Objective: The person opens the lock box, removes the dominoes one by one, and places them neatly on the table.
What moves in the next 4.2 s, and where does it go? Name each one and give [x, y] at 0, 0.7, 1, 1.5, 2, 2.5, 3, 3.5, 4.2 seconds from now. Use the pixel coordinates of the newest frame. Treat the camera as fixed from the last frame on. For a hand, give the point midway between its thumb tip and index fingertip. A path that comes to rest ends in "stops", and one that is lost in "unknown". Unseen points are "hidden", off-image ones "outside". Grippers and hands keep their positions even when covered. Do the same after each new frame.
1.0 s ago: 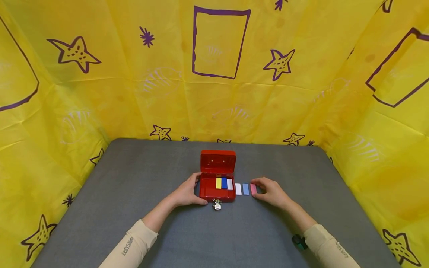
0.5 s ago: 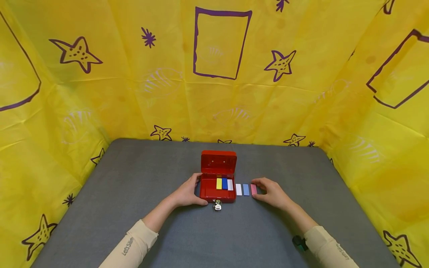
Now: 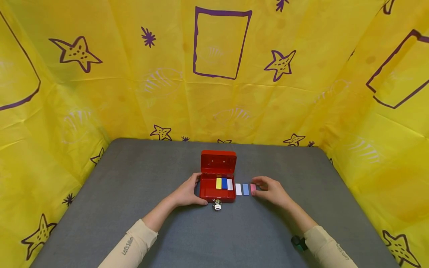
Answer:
right hand: [251, 188] [251, 184] [249, 182] [241, 179] [231, 177] [223, 178] [218, 180] [214, 184] [212, 187]

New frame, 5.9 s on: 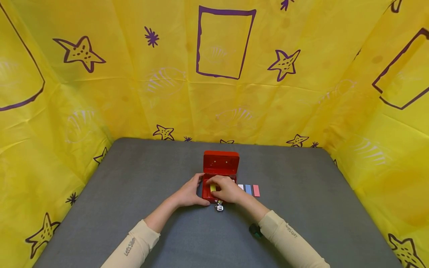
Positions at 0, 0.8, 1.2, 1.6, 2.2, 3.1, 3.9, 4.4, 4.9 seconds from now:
yellow domino: [213, 188] [213, 186] [212, 187] [213, 186] [212, 187] [216, 186] [221, 183] [226, 182] [233, 182]
right hand: [206, 191] [208, 186] [208, 187] [208, 188] [208, 188] [212, 187] [218, 184] [224, 183] [231, 182]

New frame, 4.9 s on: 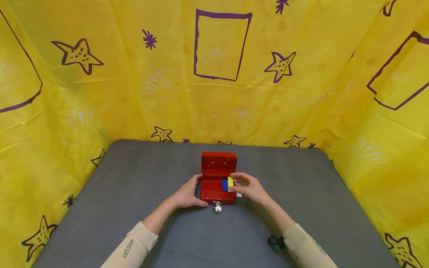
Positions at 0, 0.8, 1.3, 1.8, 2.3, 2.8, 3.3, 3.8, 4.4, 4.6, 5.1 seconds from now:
yellow domino: [231, 182] [246, 184] [255, 186] [260, 188] [262, 190] stops
right hand: [229, 183] [244, 185] [253, 187] [258, 188] [260, 191] [259, 193] [259, 193] [258, 191] [255, 185] [253, 183] [248, 180]

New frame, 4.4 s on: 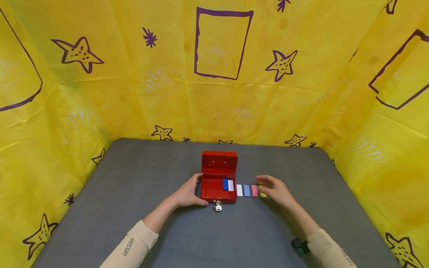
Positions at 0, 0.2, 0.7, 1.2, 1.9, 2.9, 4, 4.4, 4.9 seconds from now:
right hand: [255, 184] [254, 183] [248, 180] [239, 178] [230, 178] [222, 182] [217, 186] [215, 187] [211, 189]

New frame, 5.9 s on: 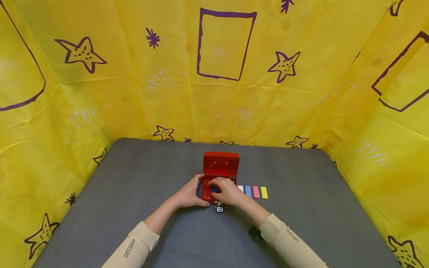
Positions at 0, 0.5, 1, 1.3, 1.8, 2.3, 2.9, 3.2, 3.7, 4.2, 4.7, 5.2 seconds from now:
dark blue domino: [214, 190] [214, 189] [214, 188] [215, 188] [216, 188] [218, 185] [221, 183] [223, 182] [232, 182] [239, 182] [248, 184] [257, 186]
right hand: [206, 191] [209, 190] [208, 190] [208, 190] [210, 190] [213, 187] [217, 184] [221, 183] [229, 183] [237, 183] [245, 185] [256, 187]

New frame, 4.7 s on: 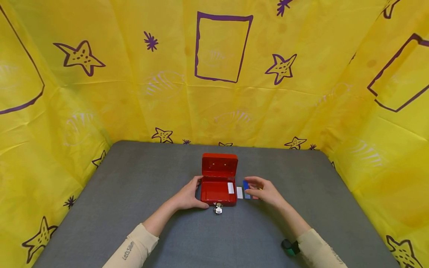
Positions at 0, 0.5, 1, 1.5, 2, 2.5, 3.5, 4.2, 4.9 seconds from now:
dark blue domino: [246, 185] [256, 187] [264, 189] [269, 190] [271, 192] stops
right hand: [244, 186] [254, 188] [263, 190] [267, 191] [268, 193] [267, 194] [267, 194] [267, 190] [262, 186]

